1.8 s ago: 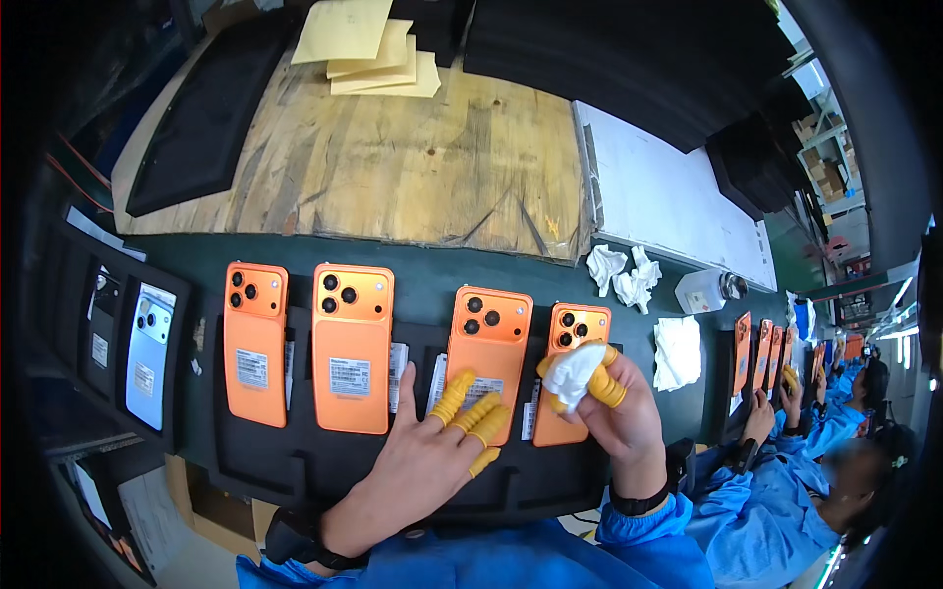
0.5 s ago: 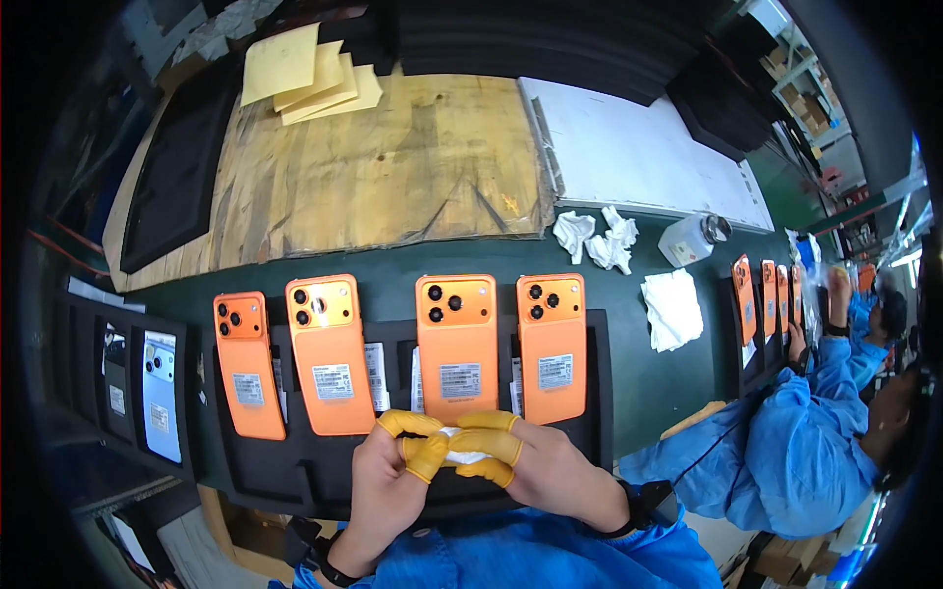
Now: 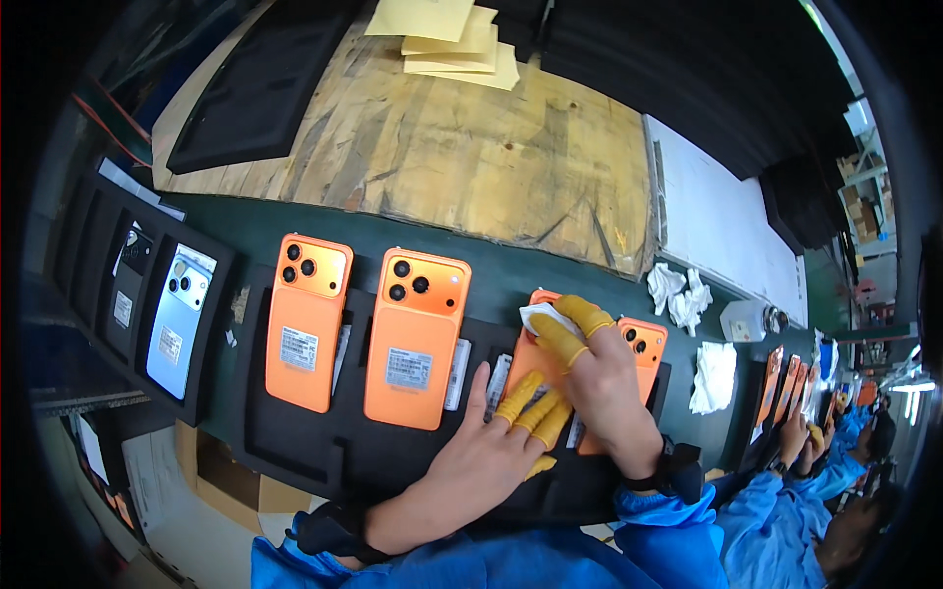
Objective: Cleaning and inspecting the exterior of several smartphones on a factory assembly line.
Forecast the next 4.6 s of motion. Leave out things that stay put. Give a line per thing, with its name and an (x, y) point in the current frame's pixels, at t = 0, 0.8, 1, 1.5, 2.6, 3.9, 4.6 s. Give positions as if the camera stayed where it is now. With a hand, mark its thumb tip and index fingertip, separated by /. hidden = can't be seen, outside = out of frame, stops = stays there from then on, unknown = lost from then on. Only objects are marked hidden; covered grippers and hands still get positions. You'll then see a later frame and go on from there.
folded white cleaning wipe: (542, 318) (577, 322) (561, 313) (577, 375) (457, 297) (451, 316) (489, 292)
left hand: (548, 466)/(539, 428) (551, 463)/(542, 421) (546, 459)/(544, 415) (547, 459)/(547, 409) (441, 436)/(446, 379) (442, 433)/(441, 378) (447, 434)/(435, 387)
right hand: (559, 357)/(544, 315) (574, 353)/(580, 325) (568, 342)/(569, 317) (585, 381)/(591, 364) (483, 328)/(454, 289) (471, 335)/(451, 303) (487, 311)/(491, 292)

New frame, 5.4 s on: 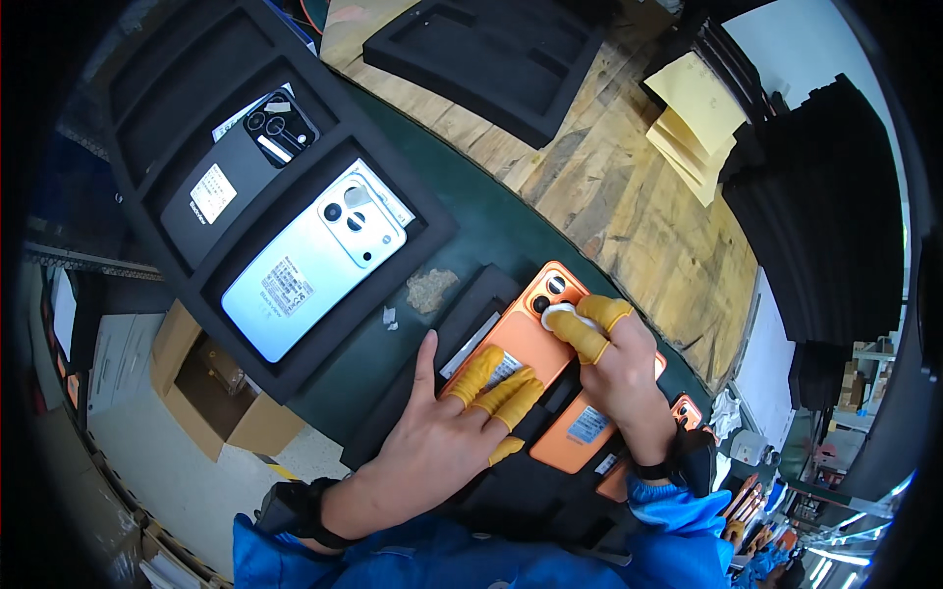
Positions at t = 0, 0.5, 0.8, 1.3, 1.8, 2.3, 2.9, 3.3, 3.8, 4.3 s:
folded white cleaning wipe: (558, 315) (564, 284) (592, 317) (540, 278) (566, 330) (523, 332) (559, 281) (587, 336) (537, 309) (687, 431)
left hand: (503, 448)/(501, 407) (506, 446)/(499, 411) (502, 440)/(511, 399) (504, 444)/(508, 402) (500, 450)/(502, 404) (498, 449)/(491, 399) (498, 450)/(498, 397) (504, 438)/(475, 426) (500, 436)/(478, 416) (475, 406)/(480, 357)
right hand: (579, 339)/(554, 308) (574, 322)/(573, 284) (583, 349)/(596, 323) (558, 323)/(549, 286) (579, 369)/(568, 325) (540, 382)/(539, 362) (560, 340)/(564, 297) (582, 377)/(599, 329) (540, 345)/(540, 312) (679, 448)/(691, 437)

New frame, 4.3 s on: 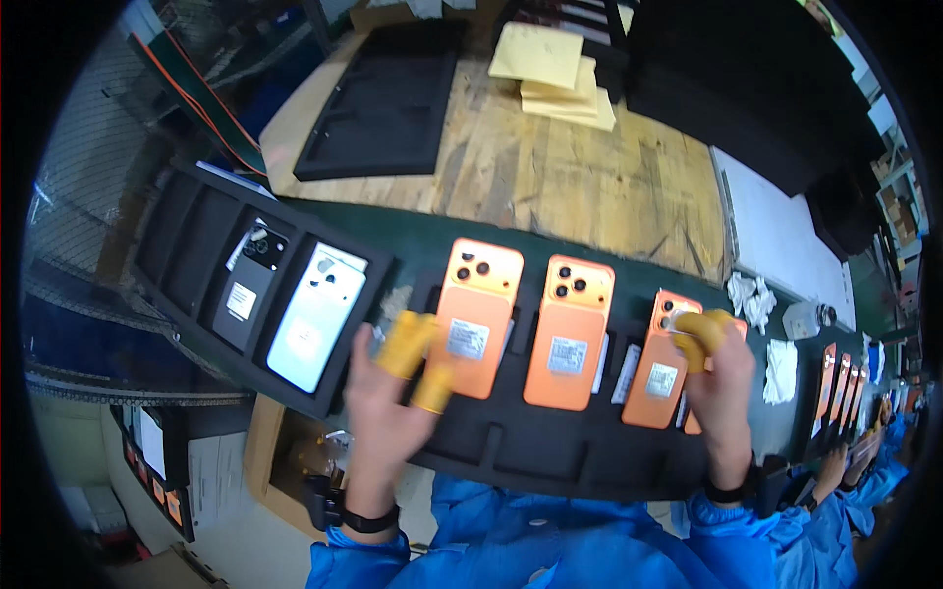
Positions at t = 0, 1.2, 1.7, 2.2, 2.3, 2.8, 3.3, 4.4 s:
folded white cleaning wipe: (679, 322) (775, 412) (778, 416) (772, 423) (773, 422) (769, 422) (773, 415) (710, 428)
black foam tray with four orange phones: (589, 395) (617, 399) (604, 399) (611, 403) (612, 402) (613, 401) (619, 398) (597, 402)
left hand: (446, 367)/(426, 325) (303, 368)/(296, 332) (314, 372)/(303, 339) (313, 378)/(307, 347) (311, 375)/(305, 345) (295, 362)/(294, 331) (285, 346)/(286, 319) (674, 425)/(695, 418)
right hand: (685, 343)/(683, 325) (790, 416)/(781, 389) (790, 424)/(786, 394) (788, 430)/(779, 402) (791, 427)/(782, 401) (780, 420)/(774, 401) (782, 411)/(780, 393) (712, 446)/(722, 430)

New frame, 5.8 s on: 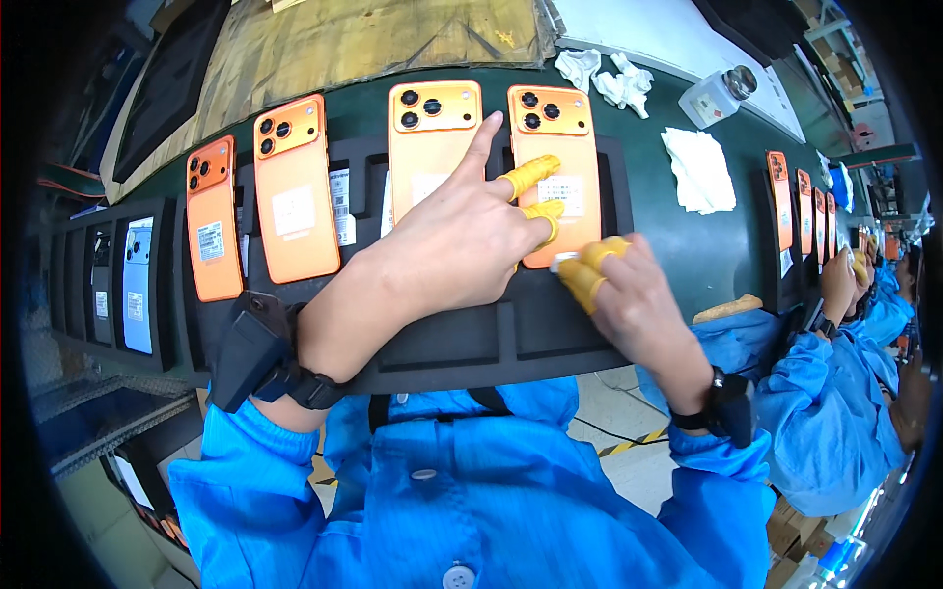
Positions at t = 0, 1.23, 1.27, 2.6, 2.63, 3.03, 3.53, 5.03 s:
folded white cleaning wipe: (566, 264) (682, 268) (687, 266) hidden hidden hidden (721, 213) (677, 221)
black foam tray with four orange phones: (398, 265) (383, 270) (387, 271) (190, 287) (189, 287) (201, 278) (312, 262) (378, 242)
left hand: (498, 242)/(512, 239) (193, 353)/(179, 333) (199, 353)/(186, 334) (149, 344)/(120, 328) (149, 345)/(120, 329) (141, 346)/(118, 327) (135, 361)/(116, 338) (146, 310)/(171, 297)
right hand: (589, 293)/(581, 268) (694, 279)/(689, 251) (696, 279)/(691, 251) unknown

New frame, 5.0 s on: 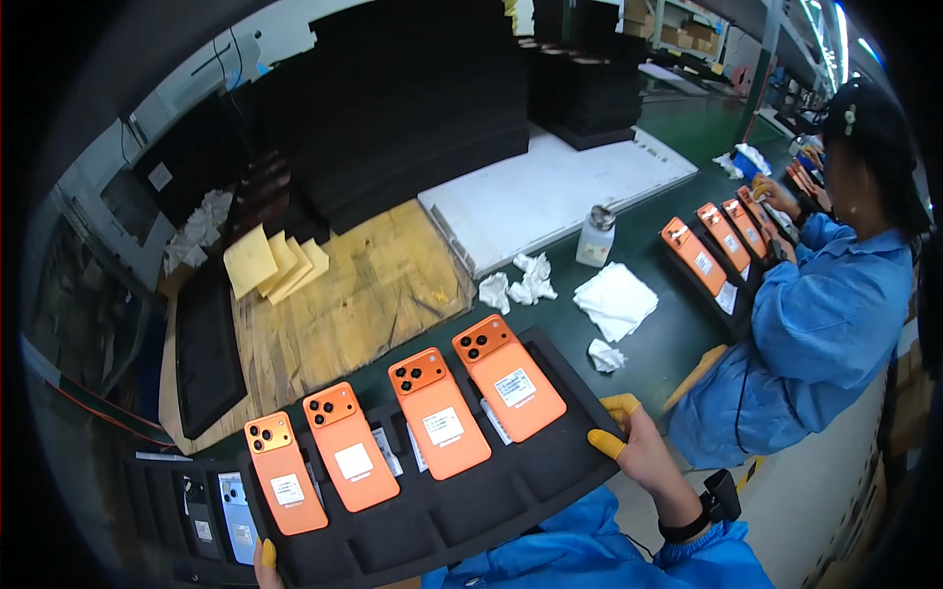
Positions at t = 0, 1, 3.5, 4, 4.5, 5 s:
black foam tray with four orange phones: (420, 464) (573, 198) (692, 97) stops
left hand: (261, 534)/(275, 525) (477, 177)/(480, 184) unknown
right hand: (589, 436)/(596, 404) (705, 167)/(694, 164) (567, 303)/(555, 260) (656, 133)/(671, 101) (619, 116)/(620, 99) (618, 100)/(628, 97)

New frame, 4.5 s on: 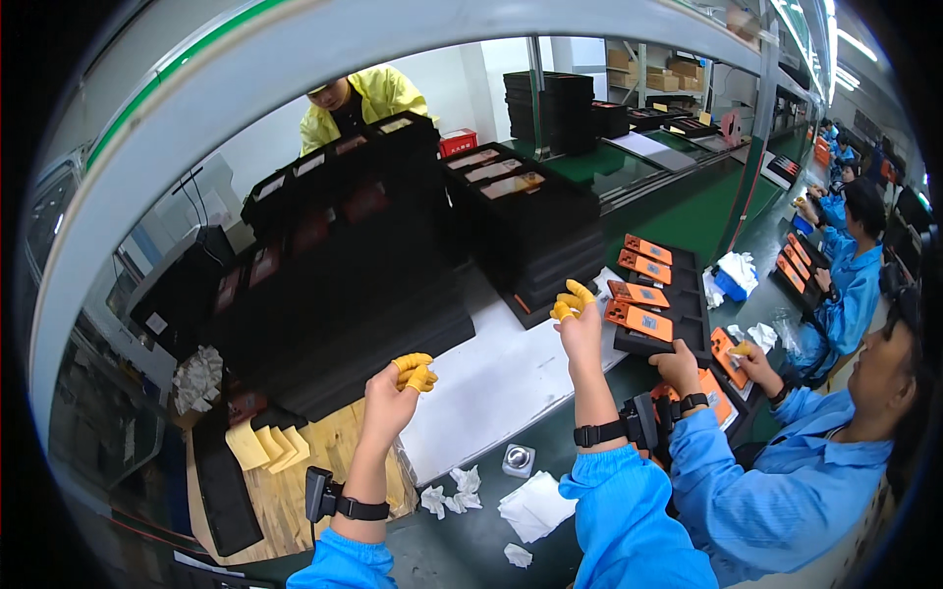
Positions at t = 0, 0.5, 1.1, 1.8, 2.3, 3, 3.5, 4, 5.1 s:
stack of black foam trays with three orange phones on top: (516, 199) (516, 199) (528, 221) (525, 252) (518, 266) (516, 288) (524, 293) (460, 439) (345, 576)
left hand: (418, 368)/(423, 357) (428, 295)/(453, 291) (480, 276)/(489, 285) (471, 315)/(483, 326) unknown
right hand: (563, 312)/(568, 283) (574, 265)/(587, 253) (607, 240)/(606, 239) (621, 302)/(605, 309) (591, 283)/(580, 298) (596, 285)/(577, 301) (667, 324)/(652, 329) (652, 386)/(633, 381) (395, 532)/(396, 524)

